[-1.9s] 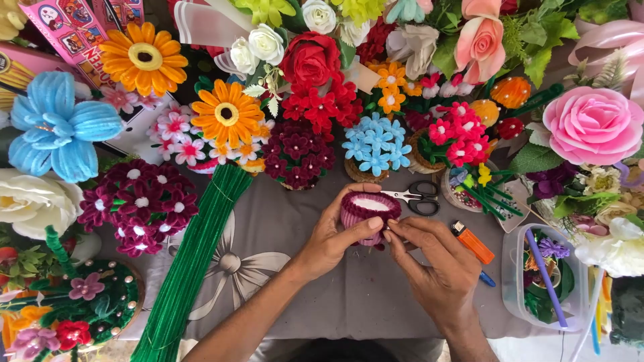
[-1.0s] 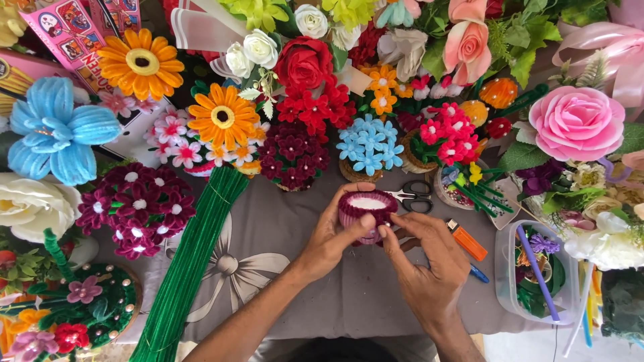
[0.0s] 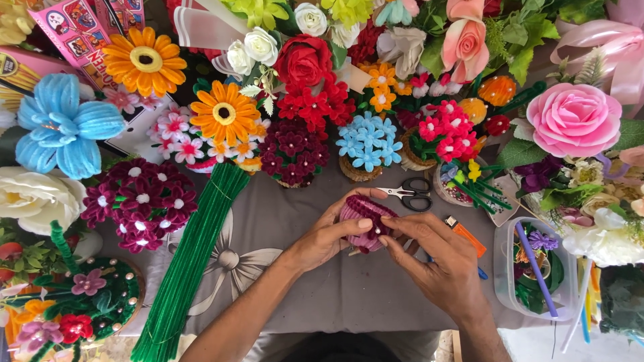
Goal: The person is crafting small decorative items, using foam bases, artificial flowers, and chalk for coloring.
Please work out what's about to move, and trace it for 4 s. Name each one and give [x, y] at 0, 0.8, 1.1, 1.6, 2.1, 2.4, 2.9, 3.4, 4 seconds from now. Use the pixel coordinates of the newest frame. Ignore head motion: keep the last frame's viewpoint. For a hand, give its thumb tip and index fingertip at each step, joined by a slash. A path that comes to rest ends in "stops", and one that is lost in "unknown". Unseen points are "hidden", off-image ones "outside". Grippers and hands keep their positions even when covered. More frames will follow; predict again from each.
left hand: [370, 223]/[386, 197] [369, 223]/[385, 199] [369, 223]/[384, 199] [355, 199]/[380, 195] [358, 205]/[372, 188] [362, 207]/[374, 180] [365, 212]/[376, 183] [369, 218]/[376, 183] [373, 222]/[378, 183]
right hand: [384, 243]/[386, 222] [383, 244]/[385, 222] [381, 244]/[384, 221] [377, 242]/[395, 218] [391, 241]/[402, 217] [391, 236]/[400, 221] [388, 236]/[401, 220] [391, 230]/[400, 219] [392, 230]/[400, 220]

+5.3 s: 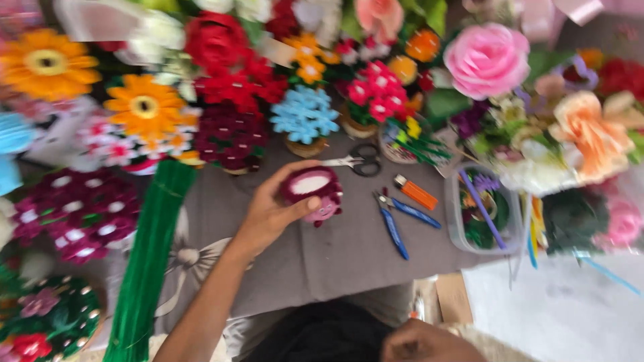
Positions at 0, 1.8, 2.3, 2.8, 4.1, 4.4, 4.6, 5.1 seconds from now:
small pink and maroon pipe-cleaner pot with a face: [312, 193] [270, 232] stops
tan cardboard box lid: hidden hidden hidden [394, 243] [335, 204] stops

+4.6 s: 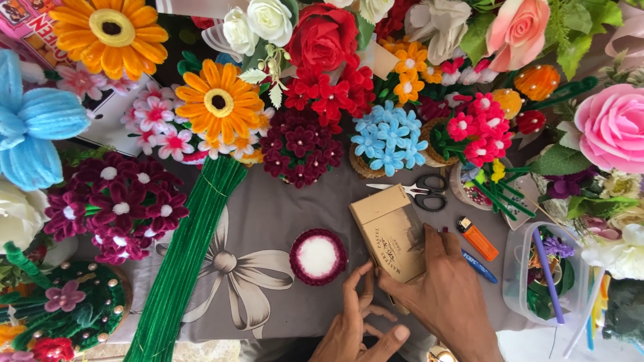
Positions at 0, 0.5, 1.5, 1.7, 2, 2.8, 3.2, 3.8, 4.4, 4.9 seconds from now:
small pink and maroon pipe-cleaner pot with a face: [318, 256] [318, 256] [318, 256] [318, 256] [318, 256] [320, 255] [305, 228] stops
tan cardboard box lid: [389, 234] [397, 253] [488, 295] [507, 312] [496, 295] [489, 305] stops
box tray of colored chalk pastels: hidden [373, 262] [399, 255] [406, 267] [406, 267] [396, 260] [398, 259] [402, 270] [398, 264] [397, 263]
left hand: [402, 321]/[368, 261] [401, 326]/[390, 301] [404, 328]/[395, 299] [406, 347]/[396, 329] [351, 298]/[332, 277] [351, 299]/[317, 222] [332, 261]/[302, 196] [412, 316]/[386, 263] [401, 298]/[374, 240] [401, 298]/[374, 239]
right hand: [382, 274]/[424, 229] [383, 267]/[429, 235] [448, 300]/[489, 258] [465, 306]/[509, 270] [458, 288]/[500, 262] [393, 294]/[430, 268] [398, 288]/[424, 270] [381, 233]/[388, 199] [379, 234]/[397, 198] [380, 233]/[394, 215]

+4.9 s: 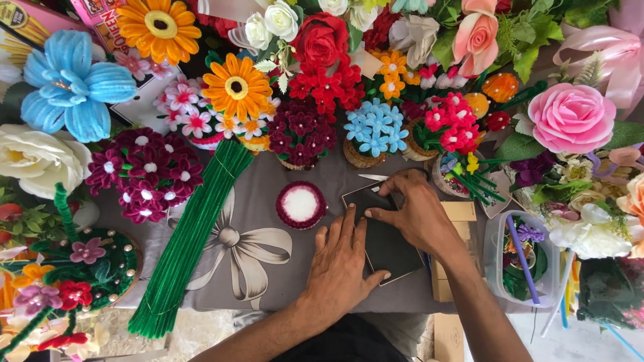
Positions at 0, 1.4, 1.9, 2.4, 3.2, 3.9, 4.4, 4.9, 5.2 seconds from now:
small pink and maroon pipe-cleaner pot with a face: [301, 205] [301, 205] [303, 203] [303, 205] [345, 275] [356, 286] stops
black foam sheet: [383, 236] [459, 257] [462, 251] stops
purple chalk stick: hidden [391, 243] [391, 243] [391, 243] [391, 243] [391, 243] [390, 244] [392, 246] [423, 233]
left hand: [387, 274]/[363, 219] [305, 218]/[290, 206] [325, 226]/[296, 177] [322, 221]/[293, 177] [343, 255]/[363, 232] [358, 263]/[373, 244] [358, 264]/[371, 243] [359, 266]/[371, 243] [363, 268]/[375, 240]
right hand: [369, 212]/[381, 197] [467, 231]/[485, 216] unknown

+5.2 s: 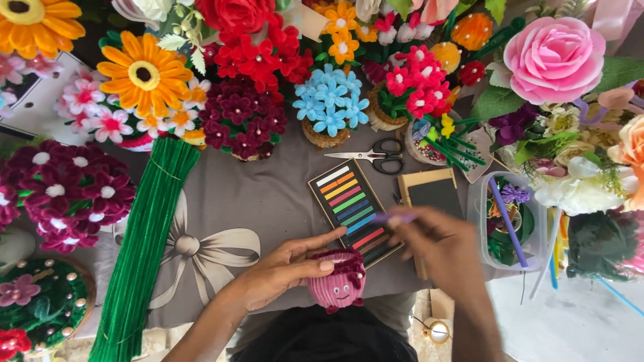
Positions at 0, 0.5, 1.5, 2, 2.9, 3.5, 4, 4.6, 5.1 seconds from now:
small pink and maroon pipe-cleaner pot with a face: [336, 280] [337, 280] [363, 286] [360, 283] [342, 252] [332, 249] [329, 232] [316, 191] [295, 183]
purple chalk stick: [393, 218] [431, 181] [439, 180] [438, 181] [452, 181] [442, 193] [420, 223] [371, 233] [354, 231]
left hand: [331, 266]/[347, 228] [332, 265]/[348, 228] [358, 275]/[375, 231] [355, 272]/[369, 231] [328, 237]/[346, 209] [317, 235]/[337, 204] [316, 226]/[336, 200] [298, 185]/[316, 158] [277, 186]/[303, 142]
right hand: [396, 225]/[389, 211] [433, 186]/[431, 173] [436, 191]/[436, 177] [437, 189]/[437, 177] [453, 183]/[454, 176] [441, 193]/[446, 187] [416, 228]/[425, 214] [373, 235]/[374, 220] [355, 234]/[361, 217]

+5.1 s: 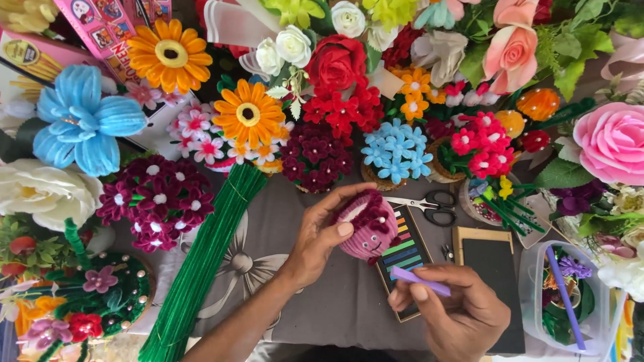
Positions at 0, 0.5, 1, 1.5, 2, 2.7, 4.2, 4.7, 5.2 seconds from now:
small pink and maroon pipe-cleaner pot with a face: [364, 225] [357, 222] [346, 222] [342, 220] [341, 220] [342, 220] stops
purple chalk stick: [421, 282] [416, 261] [388, 272] [376, 262] stops
left hand: [350, 226]/[372, 188] [348, 218]/[366, 191] [334, 219]/[350, 191] [336, 221]/[347, 189] [336, 220]/[346, 188] [337, 220]/[347, 189] [341, 220]/[352, 192] stops
right hand: [413, 283]/[419, 267] [408, 262]/[413, 251] [376, 268]/[390, 260] [367, 256]/[379, 254] [364, 256]/[377, 253] [363, 257]/[375, 253] [364, 261]/[377, 260] stops

